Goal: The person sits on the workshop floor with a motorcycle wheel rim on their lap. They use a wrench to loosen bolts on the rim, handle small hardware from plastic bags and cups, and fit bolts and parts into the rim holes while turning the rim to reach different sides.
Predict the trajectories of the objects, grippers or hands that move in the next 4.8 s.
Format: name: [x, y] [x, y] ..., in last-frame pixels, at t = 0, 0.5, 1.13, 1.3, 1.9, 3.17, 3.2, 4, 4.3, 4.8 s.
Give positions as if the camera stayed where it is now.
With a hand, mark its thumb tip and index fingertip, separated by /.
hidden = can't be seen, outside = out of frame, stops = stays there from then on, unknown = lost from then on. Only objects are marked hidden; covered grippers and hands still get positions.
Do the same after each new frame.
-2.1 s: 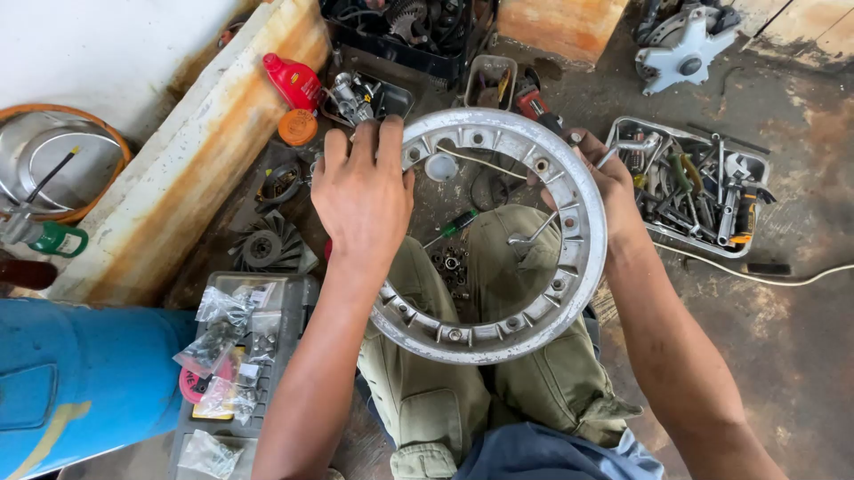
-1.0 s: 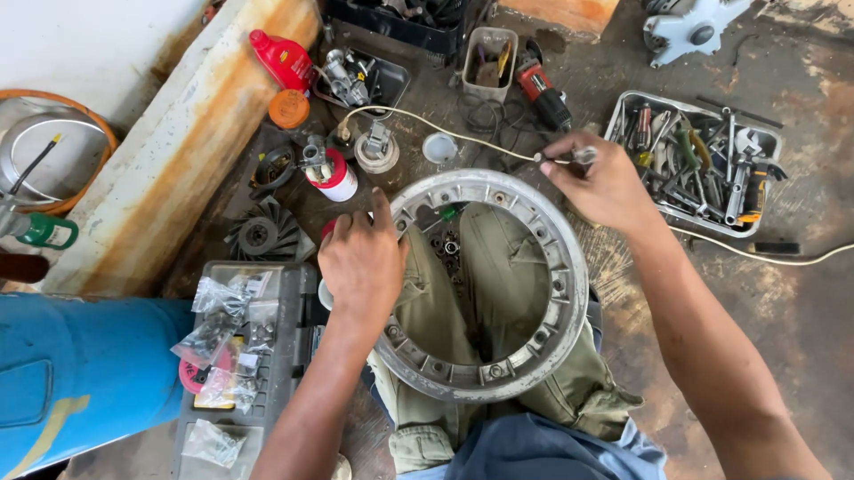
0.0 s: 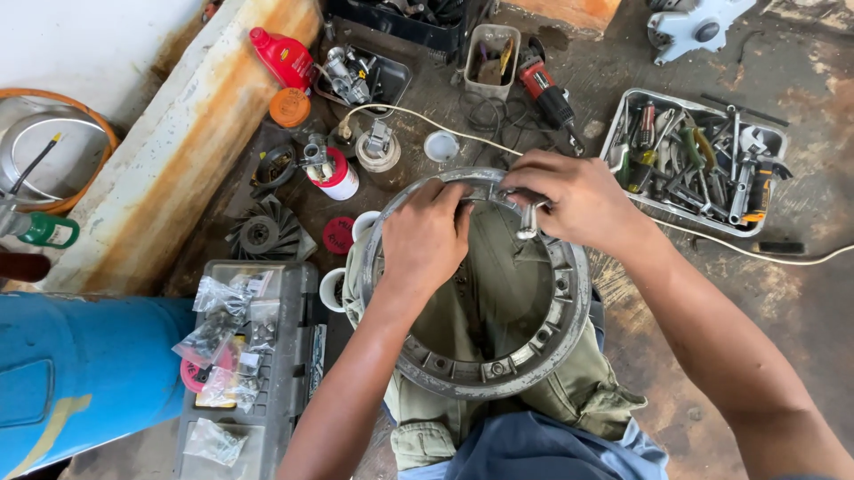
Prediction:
offset ring wrench: [534, 213] [533, 220] [537, 215] [528, 214] [518, 206] [524, 200] [523, 208] [546, 233] [524, 205] [532, 239]
left hand: [465, 211]/[466, 195] [466, 213]/[465, 197] [464, 214]/[462, 204] [465, 213]/[461, 205] [465, 212]/[462, 194] [464, 175]/[468, 172] [464, 176]/[469, 172] [456, 188]/[449, 181] [434, 187]/[449, 167] [435, 192]/[449, 168]
right hand: [514, 199]/[507, 185] [513, 202]/[507, 197] [515, 202]/[506, 193] [510, 198]/[507, 185] [517, 211]/[523, 195] [513, 200]/[524, 190] [513, 203]/[523, 190] [589, 213]/[536, 202] [581, 203]/[540, 187] [576, 216]/[536, 216]

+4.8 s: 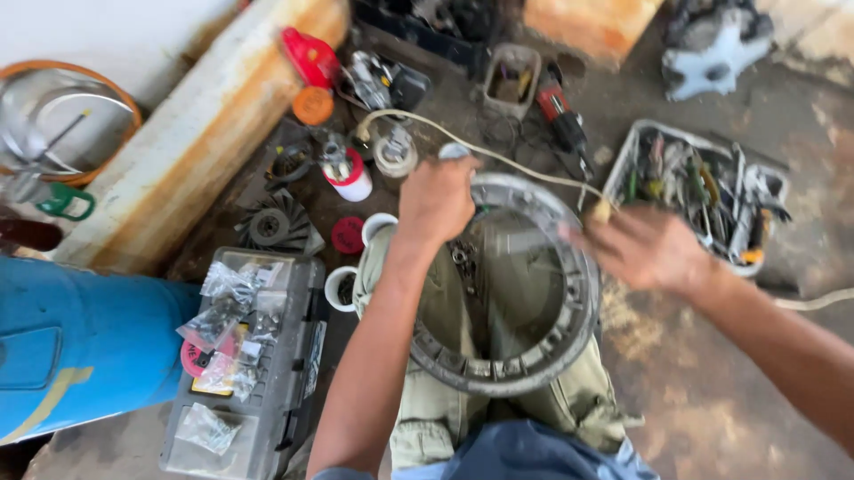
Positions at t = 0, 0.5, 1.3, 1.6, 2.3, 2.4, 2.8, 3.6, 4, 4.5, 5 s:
silver wheel rim: [492, 284] [492, 284] [434, 292] [367, 308] [383, 278] [384, 273] [404, 270] [453, 303] [505, 294] [509, 294] [511, 294]
offset ring wrench: [554, 240] [553, 236] [506, 209] [416, 202] [458, 211] [462, 212] [477, 215] [560, 208] [623, 212] [630, 203] [627, 201]
left hand: [463, 187]/[479, 166] [481, 185]/[491, 161] [516, 276]/[476, 268] [414, 207]/[413, 240] [429, 217]/[450, 194] [431, 207]/[452, 187] [395, 154]/[392, 126] [385, 158]/[396, 122] [520, 195]/[533, 183] [529, 206]/[527, 204] [531, 206]/[529, 206]
right hand: [598, 222]/[561, 217] [582, 219]/[561, 220] [504, 227]/[513, 215] [413, 225]/[430, 215] [458, 311]/[459, 304] [459, 309]/[457, 300] [468, 228]/[469, 223] [542, 232]/[536, 230] [601, 240]/[598, 236] [608, 228]/[606, 221] [606, 223]/[605, 216]

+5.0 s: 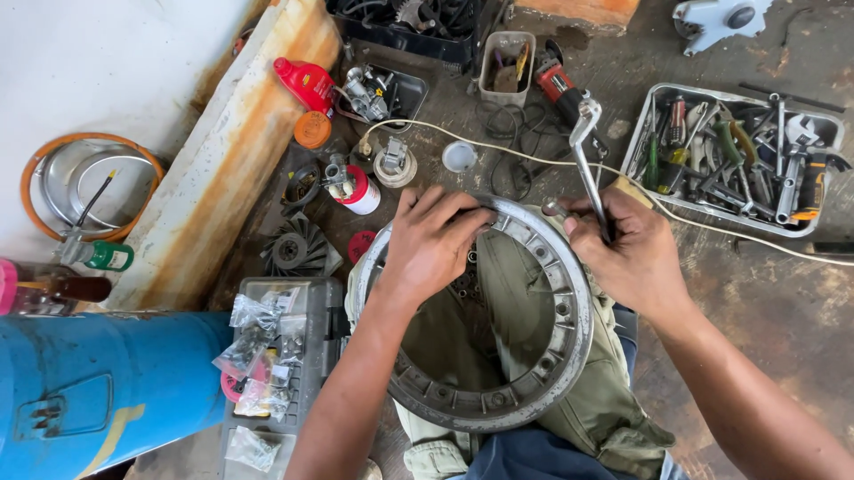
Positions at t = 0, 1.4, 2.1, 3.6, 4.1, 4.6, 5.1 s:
silver wheel rim: [476, 312] [478, 314] [453, 326] [456, 333] stops
offset ring wrench: [594, 197] [599, 191] [558, 185] [553, 191] [551, 183] [560, 175] [556, 174]
small metal bolt: [554, 208] [559, 203] [520, 202] [518, 220] [522, 212] [525, 199] [525, 188]
left hand: [489, 219]/[487, 220] [439, 208]/[463, 211] [475, 212]/[482, 163] [493, 218]/[502, 199] [506, 209]/[520, 202] [526, 211]/[519, 182] [439, 252]/[454, 248]
right hand: [574, 224]/[573, 216] [577, 215]/[576, 205] [540, 215]/[540, 201] [541, 232]/[531, 210] [541, 226]/[537, 207] [532, 202]/[533, 190] [534, 204]/[523, 176]

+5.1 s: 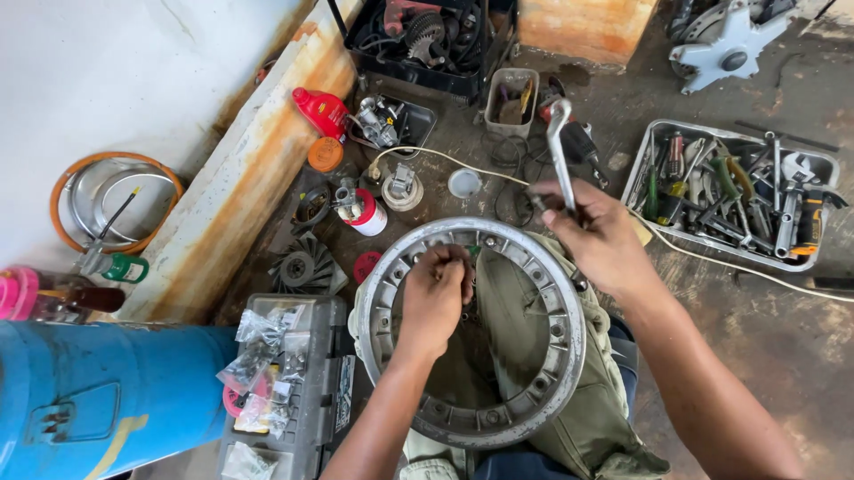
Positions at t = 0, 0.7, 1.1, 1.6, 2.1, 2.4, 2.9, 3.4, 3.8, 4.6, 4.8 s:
silver wheel rim: [471, 332] [474, 333] [474, 338] [470, 264] [506, 274] [507, 272] [437, 286] [471, 266] [552, 258] [560, 247] [558, 248]
offset ring wrench: [567, 191] [561, 207] [549, 217] [643, 190] [617, 205] [625, 208] [498, 216] [548, 193] [515, 201] [474, 202] [476, 204]
small metal bolt: [538, 203] [539, 220] [558, 217] [593, 210] [576, 204] [585, 208] [552, 211] [514, 215] hidden hidden hidden
left hand: [453, 262]/[468, 259] [475, 238]/[481, 269] [483, 242]/[494, 256] [458, 220]/[481, 211] [486, 211]/[497, 210] [492, 212]/[502, 231] [400, 258]/[410, 276] [358, 245]/[385, 251] [435, 230]/[454, 229] [459, 233]/[468, 242] [458, 233]/[469, 241]
right hand: [546, 218]/[536, 191] [545, 234]/[537, 211] [552, 243]/[547, 220] [590, 222]/[595, 190] [574, 218]/[575, 200] [578, 220]/[587, 198] [462, 243]/[468, 213] [511, 227]/[517, 204] [503, 218]/[504, 195] [480, 208]/[481, 198] [480, 212]/[484, 203]

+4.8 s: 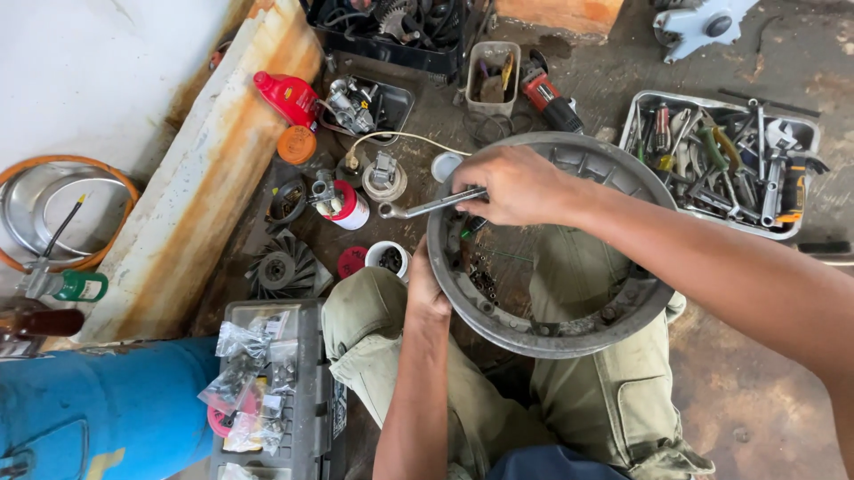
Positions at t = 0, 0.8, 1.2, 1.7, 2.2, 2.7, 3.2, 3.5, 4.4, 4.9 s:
silver wheel rim: [554, 244] [563, 242] [566, 242] [565, 237] [398, 170] [389, 193] [463, 218] [507, 270] [449, 290] [440, 287]
offset ring wrench: [460, 197] [467, 203] [472, 194] [469, 183] [500, 247] [513, 274] [521, 268] [521, 268] hidden hidden
left hand: [441, 228]/[453, 235] [446, 229]/[455, 235] [449, 229]/[457, 236] [441, 229]/[451, 236] [275, 177]/[299, 198] [322, 178]/[341, 189] [351, 187]/[371, 189] [396, 197]/[407, 220] [429, 179]/[432, 193] [435, 185]/[439, 197]
right hand: [466, 207]/[470, 196] [471, 212]/[465, 205] [470, 212]/[468, 201] [468, 206]/[470, 198] [593, 49]/[592, 47] [513, 276]/[520, 277] [480, 116]/[474, 62] [452, 178]/[434, 160] [501, 170]/[496, 172] [490, 186]/[486, 183]

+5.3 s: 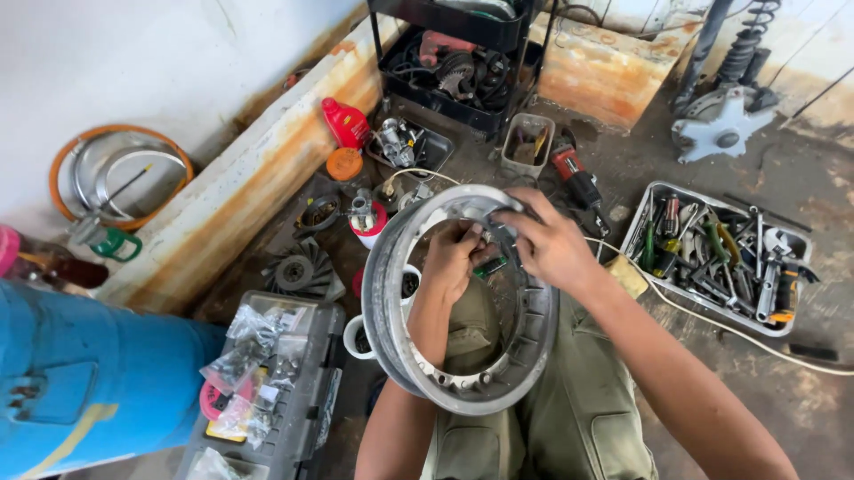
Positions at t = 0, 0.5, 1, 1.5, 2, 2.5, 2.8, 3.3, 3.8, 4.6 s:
silver wheel rim: [460, 300] [467, 293] [477, 293] [469, 296] stops
left hand: [479, 223]/[481, 227] [482, 216]/[488, 226] [474, 220]/[485, 224] [467, 240]/[474, 232] [466, 247]/[468, 238] [448, 239]/[467, 232] [446, 228]/[461, 220] [452, 235]/[463, 219] [459, 235]/[471, 224] [445, 229]/[451, 212]
right hand: [518, 226]/[499, 216] [503, 215]/[495, 207] [493, 212]/[488, 206] [490, 216]/[484, 208] [487, 217]/[480, 212] [484, 221]/[478, 216] [484, 223]/[478, 217] [493, 219]/[486, 214] stops

